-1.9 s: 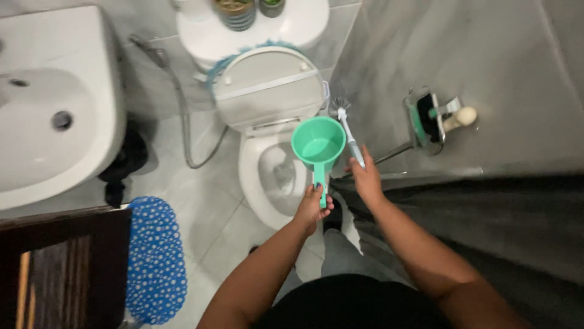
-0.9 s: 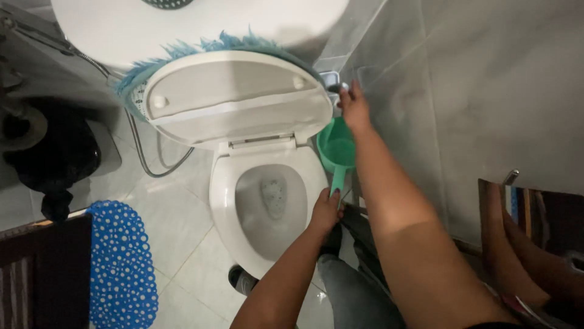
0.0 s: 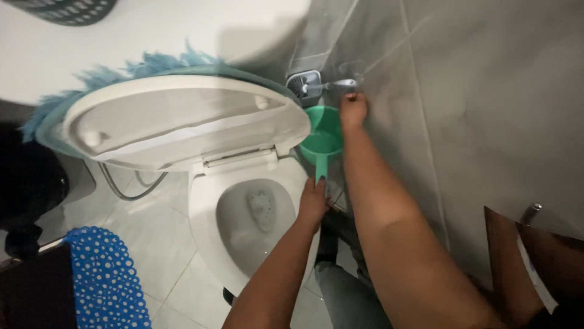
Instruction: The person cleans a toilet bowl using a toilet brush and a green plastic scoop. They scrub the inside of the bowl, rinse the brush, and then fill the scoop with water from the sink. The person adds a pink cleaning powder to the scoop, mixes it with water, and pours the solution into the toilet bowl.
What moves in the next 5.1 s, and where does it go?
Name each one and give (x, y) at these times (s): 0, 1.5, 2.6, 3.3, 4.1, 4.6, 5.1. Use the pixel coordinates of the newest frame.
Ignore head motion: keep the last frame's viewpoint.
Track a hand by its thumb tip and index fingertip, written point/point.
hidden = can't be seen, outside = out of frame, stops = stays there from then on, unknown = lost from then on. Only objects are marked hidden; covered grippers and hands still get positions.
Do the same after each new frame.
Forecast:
green plastic scoop: (322, 136) hidden outside outside stops
left hand: (323, 181)/(325, 184) outside outside outside outside outside outside

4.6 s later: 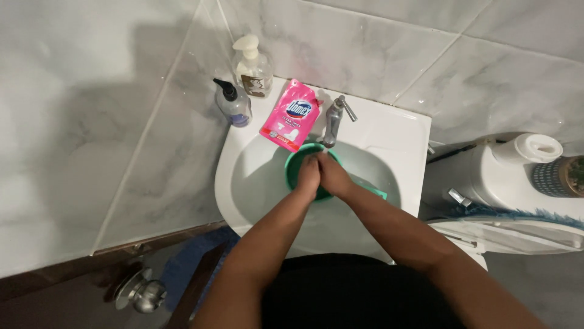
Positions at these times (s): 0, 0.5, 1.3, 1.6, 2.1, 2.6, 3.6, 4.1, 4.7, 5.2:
green plastic scoop: (310, 174) (310, 174) (310, 174) (320, 178) (324, 178) (327, 185) (320, 172) (316, 178) (349, 185) (433, 213)
left hand: (314, 157)/(318, 153) (310, 153)/(318, 153) (315, 156)/(318, 151) (313, 169)/(311, 160) (317, 169)/(315, 161) (334, 152)/(337, 147) (316, 177)/(315, 175) (305, 189)/(307, 181) (327, 191)/(321, 179) (412, 230)/(395, 212)
right hand: (314, 163)/(313, 156) (332, 143)/(320, 143) (315, 169)/(313, 168) (317, 187)/(316, 177) (314, 199)/(311, 197) (350, 134)/(360, 107) (323, 177)/(323, 172) (322, 184)/(313, 172) (348, 213)/(344, 225) (422, 259)/(420, 261)

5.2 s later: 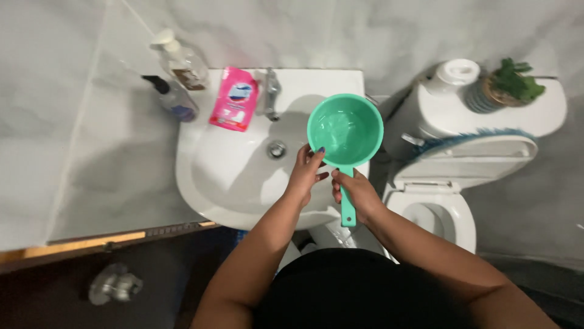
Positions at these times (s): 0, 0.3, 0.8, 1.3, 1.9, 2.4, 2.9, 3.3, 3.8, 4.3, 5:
green plastic scoop: (345, 135) (408, 163) (464, 220) (492, 244) (565, 246) (543, 230) (556, 234) (548, 250) (572, 285) outside outside
left hand: (322, 151)/(314, 144) (387, 189)/(378, 179) (455, 248)/(457, 261) (477, 267)/(473, 277) (511, 212)/(494, 196) (502, 170)/(484, 149) (495, 189)/(473, 172) (564, 297)/(552, 297) outside outside/(566, 316) (572, 320)/(562, 302)
right hand: (334, 173)/(335, 176) (400, 206)/(399, 209) (475, 273)/(464, 271) (493, 282)/(491, 290) (572, 285)/(571, 288) (557, 262)/(554, 264) (568, 269)/(568, 271) (564, 278)/(547, 283) (575, 291)/(552, 291) (523, 262)/(517, 264) (525, 261)/(521, 256)

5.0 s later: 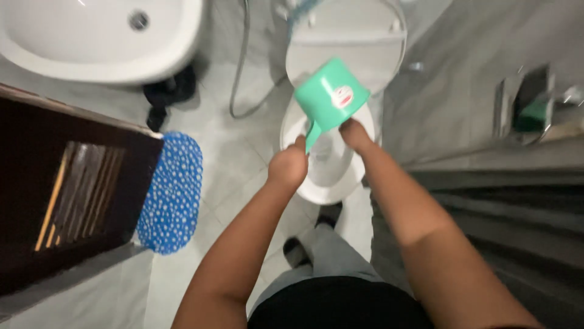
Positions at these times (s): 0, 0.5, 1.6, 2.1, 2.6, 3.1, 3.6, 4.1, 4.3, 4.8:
green plastic scoop: (330, 97) (245, 68) outside outside outside outside stops
left hand: (303, 150)/(300, 135) (245, 138)/(236, 127) outside outside outside outside outside outside outside outside
right hand: (342, 127)/(342, 124) (295, 87)/(295, 76) outside outside outside outside outside outside outside outside

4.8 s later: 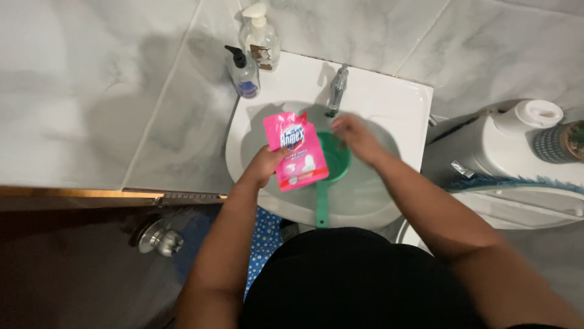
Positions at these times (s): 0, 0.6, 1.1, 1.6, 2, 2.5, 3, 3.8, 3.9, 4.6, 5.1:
pink Domex cleaner pouch: (296, 150) (304, 151) (316, 166) (320, 174) (319, 187) (309, 175) (295, 170) (293, 157) (292, 156) (287, 156) (276, 85)
left hand: (289, 150)/(294, 146) (305, 153)/(297, 146) (311, 166)/(310, 169) (316, 168)/(318, 172) (310, 171)/(314, 169) (298, 158)/(303, 157) (296, 151)/(297, 144) (291, 136)/(294, 133) (291, 135)/(291, 129) (286, 136)/(287, 132) (272, 115)/(249, 87)
right hand: (340, 133)/(335, 125) (313, 174)/(314, 171) (316, 163)/(309, 165) (321, 165)/(316, 170) (318, 170)/(313, 174) (330, 154)/(323, 153) (330, 140)/(317, 123) (324, 134)/(315, 125) (323, 131)/(320, 137) (309, 130)/(311, 129) (299, 81)/(305, 72)

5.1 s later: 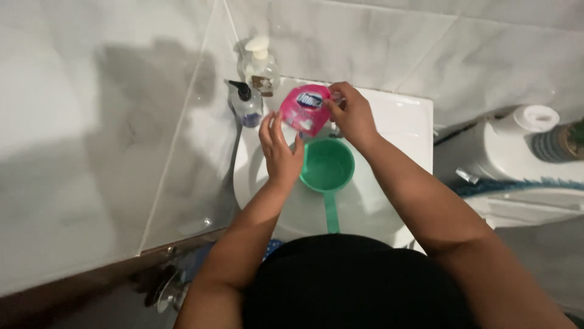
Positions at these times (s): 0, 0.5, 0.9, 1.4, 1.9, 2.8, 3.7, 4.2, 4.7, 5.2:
green plastic scoop: (327, 169) (327, 169) (327, 169) (327, 169) (318, 159) (298, 162) (333, 156) stops
pink Domex cleaner pouch: (306, 109) (262, 67) stops
chrome faucet lever: (352, 94) (352, 94) (340, 89) (349, 86) (346, 80) stops
left hand: (299, 137)/(279, 112) (316, 129)/(302, 102) (333, 146)/(334, 129) (331, 147)/(331, 129) (330, 182)/(331, 182) (299, 185)/(296, 185) (322, 174)/(320, 178) (322, 175)/(319, 179) (323, 176)/(320, 177) (323, 179)/(320, 183)
right hand: (324, 103)/(329, 94) (305, 81)/(307, 49) (344, 94)/(344, 65) (350, 105)/(355, 91) (330, 122)/(319, 123) (326, 124)/(319, 127) (323, 167)/(319, 163) (320, 160)/(316, 150) (321, 149)/(316, 146) (326, 156)/(322, 147)

